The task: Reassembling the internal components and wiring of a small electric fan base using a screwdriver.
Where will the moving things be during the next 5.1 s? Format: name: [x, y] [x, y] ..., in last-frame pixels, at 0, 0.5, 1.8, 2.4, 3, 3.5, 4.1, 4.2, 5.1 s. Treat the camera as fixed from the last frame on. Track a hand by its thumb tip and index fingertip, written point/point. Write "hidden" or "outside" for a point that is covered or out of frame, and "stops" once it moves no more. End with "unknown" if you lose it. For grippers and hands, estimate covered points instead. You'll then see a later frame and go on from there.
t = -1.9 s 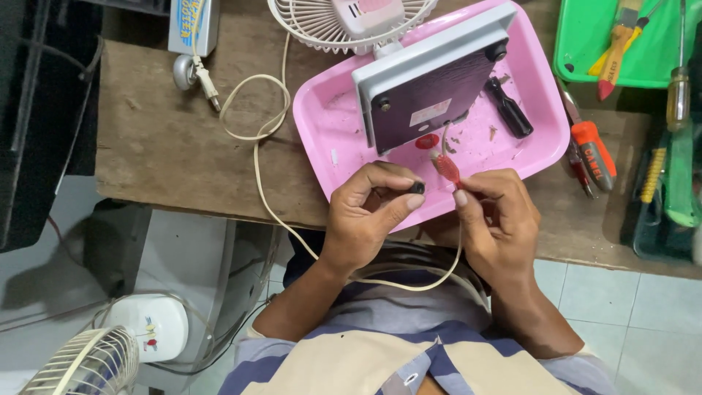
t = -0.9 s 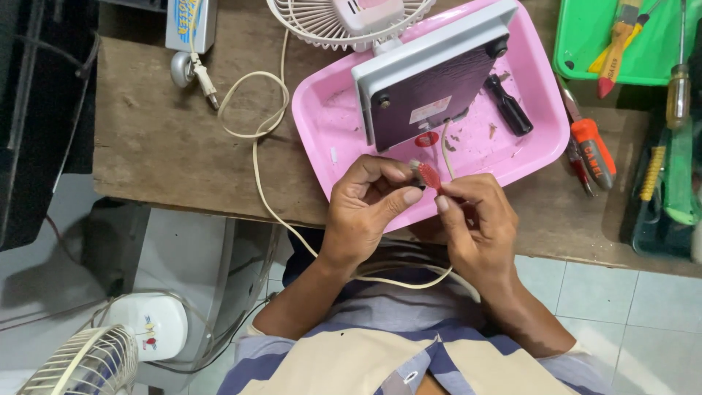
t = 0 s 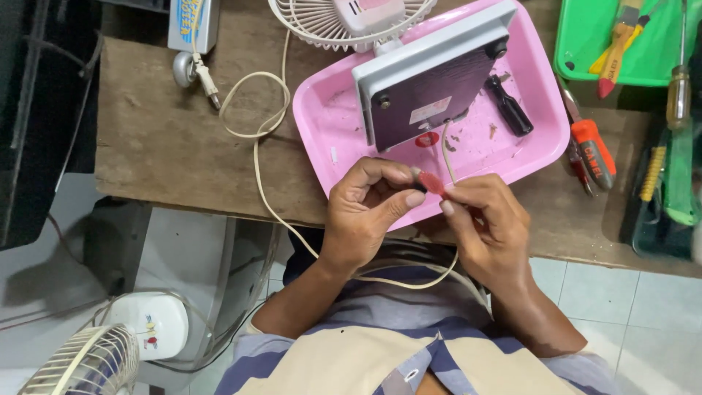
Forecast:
red toothbrush: [433, 183] [437, 177] [439, 186] [427, 179] [483, 181] [488, 181] [492, 178] [490, 176] [481, 186]
small black rubber foot: [419, 188] [419, 187] [420, 187] [416, 190] [423, 191] [431, 194] [431, 191] [431, 190] [437, 193]
left hand: [421, 194]/[405, 177] [421, 194]/[408, 175] [421, 199]/[406, 164] [417, 200]/[401, 167] [414, 193]/[415, 180] [420, 192]/[427, 183] [423, 192]/[428, 179] [423, 191]/[428, 178] [430, 197]/[434, 181]
right hand: [444, 201]/[446, 190] [448, 196]/[450, 187] [450, 205]/[451, 177] [440, 199]/[436, 176] [435, 201]/[442, 183] [430, 201]/[440, 186] [431, 201]/[442, 189] [467, 196]/[449, 176] [441, 197]/[444, 186]

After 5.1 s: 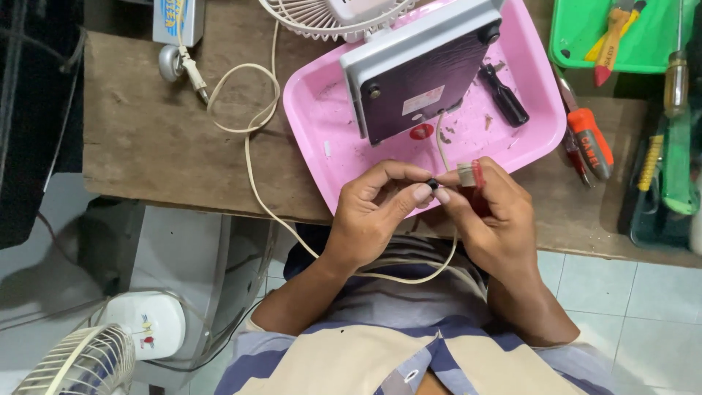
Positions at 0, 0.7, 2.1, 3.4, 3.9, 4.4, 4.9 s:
red toothbrush: [477, 177] [456, 157] [455, 163] [463, 160] hidden hidden hidden
small black rubber foot: [432, 184] [428, 179] [421, 194] [419, 191] [414, 189] [410, 189] [405, 189]
left hand: [425, 189]/[429, 172] [426, 190]/[426, 165] [415, 198]/[416, 184] [413, 192]/[415, 181] [414, 193]/[422, 179] [409, 193]/[412, 182] [408, 198]/[404, 185]
right hand: [436, 189]/[439, 177] [468, 181]/[465, 161] [468, 182]/[471, 168] [477, 180]/[480, 167] [684, 28]/[698, 24] outside unknown

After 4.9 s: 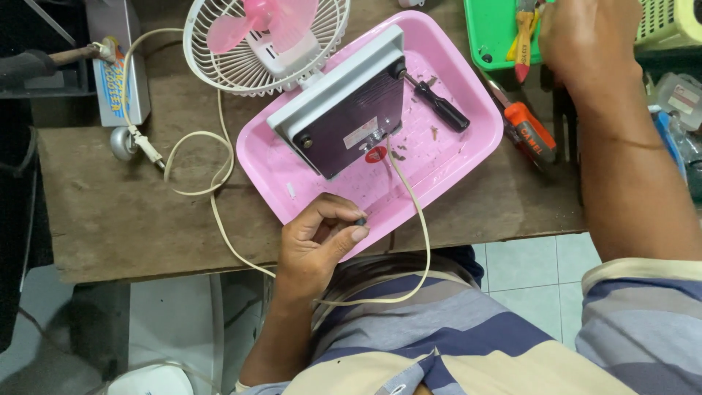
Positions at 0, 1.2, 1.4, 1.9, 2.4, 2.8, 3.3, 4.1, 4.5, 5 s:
small black rubber foot: [360, 222] hidden hidden hidden [398, 200] [402, 201] [407, 201] [382, 201] [371, 201] [376, 192]
small metal screw: hidden [413, 167] [403, 178] [400, 192] [400, 199] hidden hidden [405, 192] [380, 203] hidden
left hand: [365, 230]/[358, 218] [394, 203]/[394, 192] [402, 197]/[399, 187] [388, 195]/[396, 196] [388, 201]/[397, 203] [393, 203]/[403, 200] [399, 202]/[411, 193] [381, 208]/[381, 195] [363, 195]/[369, 186] [343, 196]/[356, 209]

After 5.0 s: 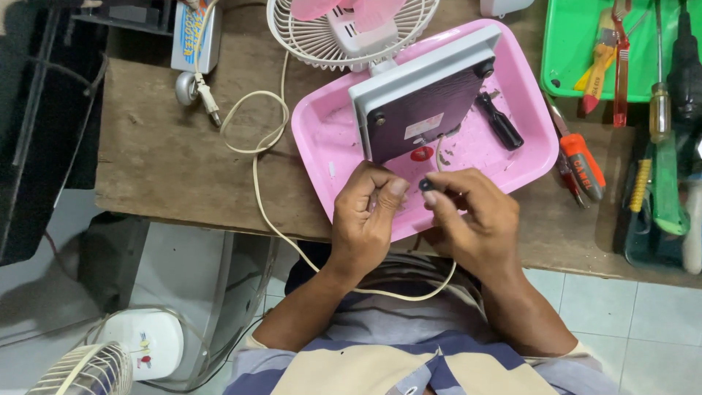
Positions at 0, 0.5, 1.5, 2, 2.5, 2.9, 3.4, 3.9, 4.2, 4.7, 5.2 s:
small black rubber foot: [426, 185] [447, 187] [427, 187] [416, 187] [416, 185] [418, 199] [414, 204] [404, 195] [405, 195] [410, 199] [409, 207]
small metal screw: hidden hidden hidden [452, 186] [433, 191] [428, 196] [425, 195] [422, 193] [409, 203] hidden hidden
left hand: [399, 179]/[406, 196] [411, 197]/[410, 154] [484, 382]/[498, 358] [411, 191]/[417, 177] [410, 189]/[411, 183] [414, 205]/[410, 195] [412, 209]/[410, 198] [398, 201]/[402, 189] [399, 199]/[400, 189] [402, 205]/[406, 193] [401, 210]/[408, 196]
right hand: [430, 193]/[430, 177] [458, 193]/[444, 182] [462, 194]/[458, 187] [465, 195]/[461, 181] [441, 200]/[441, 187] [434, 206]/[434, 195] [423, 209]/[414, 198] [429, 206]/[425, 196] [419, 211]/[416, 203] stops

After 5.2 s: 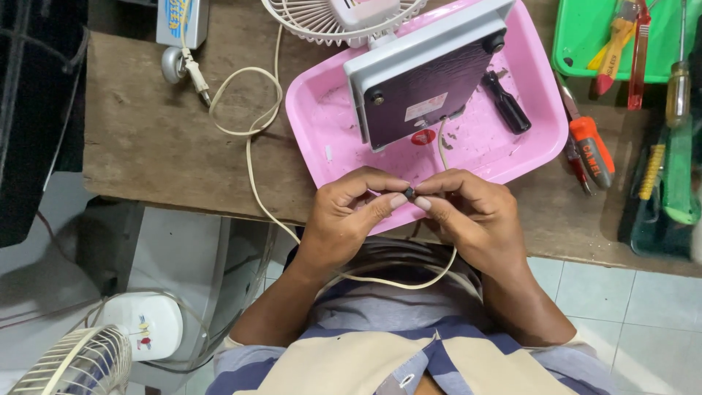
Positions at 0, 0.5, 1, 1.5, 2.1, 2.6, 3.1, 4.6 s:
small black rubber foot: [409, 194] [406, 193] [412, 200] [414, 203] [411, 201] [412, 208] [415, 211] [416, 214]
small metal screw: hidden hidden [421, 198] [420, 200] [420, 202] [422, 210] stops
left hand: [400, 197]/[408, 182] [400, 199]/[405, 180] [408, 208]/[403, 179] [407, 207]/[410, 190] [408, 207]/[408, 190] [413, 213]/[412, 194] [413, 217]/[414, 199] [415, 220]/[416, 202]
right hand: [419, 203]/[418, 190] [413, 201]/[416, 191] [425, 202]/[423, 192] [423, 206]/[420, 195] [417, 210]/[425, 199] [422, 214]/[424, 207] [427, 215]/[423, 211] [428, 219]/[423, 217]

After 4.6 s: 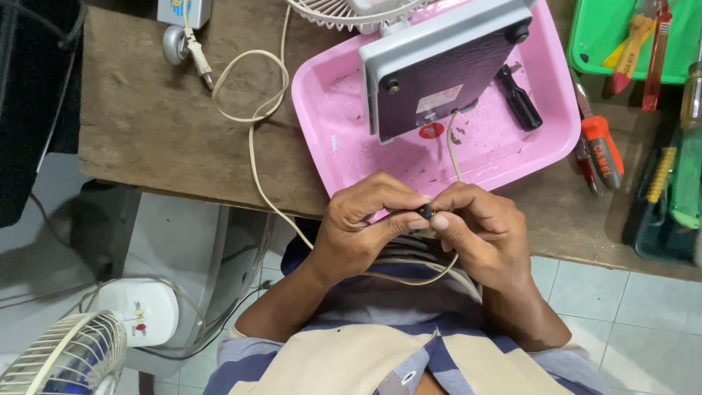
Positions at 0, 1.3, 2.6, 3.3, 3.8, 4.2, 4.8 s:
small black rubber foot: [426, 211] [394, 145] [390, 137] stops
small metal screw: [431, 212] [400, 151] [394, 146] [392, 147] [394, 147] [394, 145] hidden
left hand: [425, 217]/[427, 198] [378, 140]/[354, 91] [377, 146]/[364, 86] stops
right hand: [436, 216]/[431, 214] [403, 156]/[407, 151] [400, 148]/[403, 147] [398, 149]/[403, 150] stops

